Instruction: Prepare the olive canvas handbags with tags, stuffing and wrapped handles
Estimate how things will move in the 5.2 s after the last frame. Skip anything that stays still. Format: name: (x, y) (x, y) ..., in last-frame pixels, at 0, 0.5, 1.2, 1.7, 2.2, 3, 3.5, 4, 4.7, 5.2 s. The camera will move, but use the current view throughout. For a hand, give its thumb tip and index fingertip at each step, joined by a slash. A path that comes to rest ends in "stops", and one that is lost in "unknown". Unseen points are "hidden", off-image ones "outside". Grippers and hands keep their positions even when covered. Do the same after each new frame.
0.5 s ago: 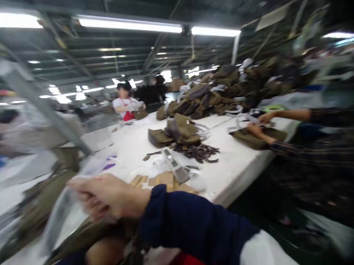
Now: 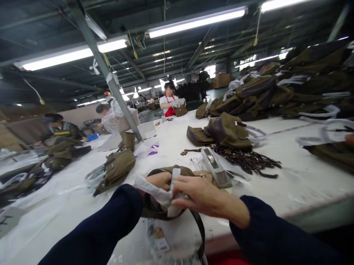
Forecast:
olive canvas handbag with wrapped handles: (166, 195) (166, 220) (166, 221) (170, 217) (163, 221) (167, 215) (157, 223) (158, 219) (156, 212) (155, 211)
grey-brown stuffing paper: hidden (168, 203) (159, 211) (169, 203) (164, 213) (168, 222) (154, 215) (148, 208) (151, 201) hidden
left hand: (175, 189)/(177, 189) (172, 186)/(175, 191) (160, 223)/(161, 210) (161, 213)/(171, 196) (154, 213)/(163, 205) (181, 202)/(180, 206) (117, 207)/(117, 196) (117, 220)/(130, 204) (120, 193)/(130, 184) (115, 188)/(129, 182)
right hand: (177, 200)/(177, 191) (180, 192)/(181, 197) (167, 205)/(168, 204) (178, 194)/(171, 192) (171, 201)/(173, 205) (185, 172)/(186, 179) (172, 196)/(168, 198) (147, 224)/(147, 231) (145, 225)/(143, 224) (155, 210)/(156, 213)

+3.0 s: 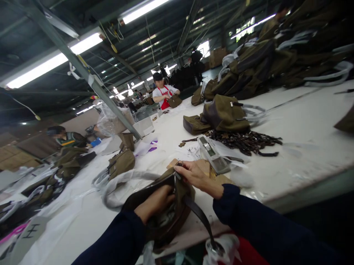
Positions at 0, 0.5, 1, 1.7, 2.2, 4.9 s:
olive canvas handbag with wrapped handles: (163, 210) (145, 222) (155, 215) (152, 208) (152, 207) (174, 212)
grey-brown stuffing paper: (165, 216) (142, 215) (146, 205) (147, 198) hidden hidden
left hand: (177, 195)/(177, 198) (107, 213)/(107, 201) (114, 222)/(127, 205) (114, 196)/(125, 186) (112, 191)/(126, 183) (118, 215)/(123, 209)
right hand: (175, 166)/(179, 172) (159, 194)/(156, 196) (147, 219)/(148, 225) (144, 221)/(144, 219) (151, 206)/(153, 209) (160, 167)/(159, 162)

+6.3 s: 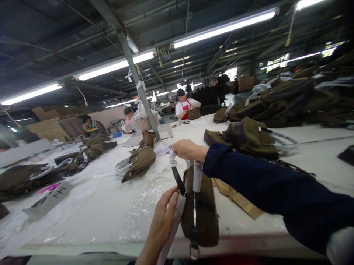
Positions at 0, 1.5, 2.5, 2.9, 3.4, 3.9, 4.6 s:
olive canvas handbag with wrapped handles: (199, 208) (186, 202) (193, 202) (185, 202) (186, 201) (188, 200) (191, 202)
left hand: (178, 196)/(182, 189) (182, 186)/(183, 187) (188, 155)/(190, 159) (183, 160)/(182, 157) (185, 163)/(185, 155) (165, 172)/(165, 175) (174, 188)/(172, 185)

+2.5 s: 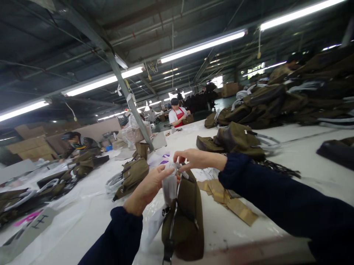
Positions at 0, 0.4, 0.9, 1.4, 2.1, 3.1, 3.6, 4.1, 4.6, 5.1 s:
olive canvas handbag with wrapped handles: (184, 217) (177, 217) (178, 217) (180, 215) (183, 217) (171, 219) (174, 215) (170, 214) (167, 214) (168, 215)
left hand: (175, 168)/(178, 170) (171, 173)/(171, 169) (175, 176)/(174, 167) (155, 187)/(155, 190) (165, 203)/(163, 200) (154, 160)/(158, 162) (161, 174)/(167, 170) (153, 186)/(151, 184) (154, 193)/(156, 197) (151, 216)/(152, 212)
right hand: (182, 172)/(175, 163) (184, 168)/(186, 168) (179, 174)/(181, 173) (186, 184)/(188, 184) (182, 172)/(185, 173) (165, 164)/(165, 161) (177, 177)/(177, 174) (172, 180)/(172, 177) (169, 184)/(172, 185) (175, 183)/(186, 189)

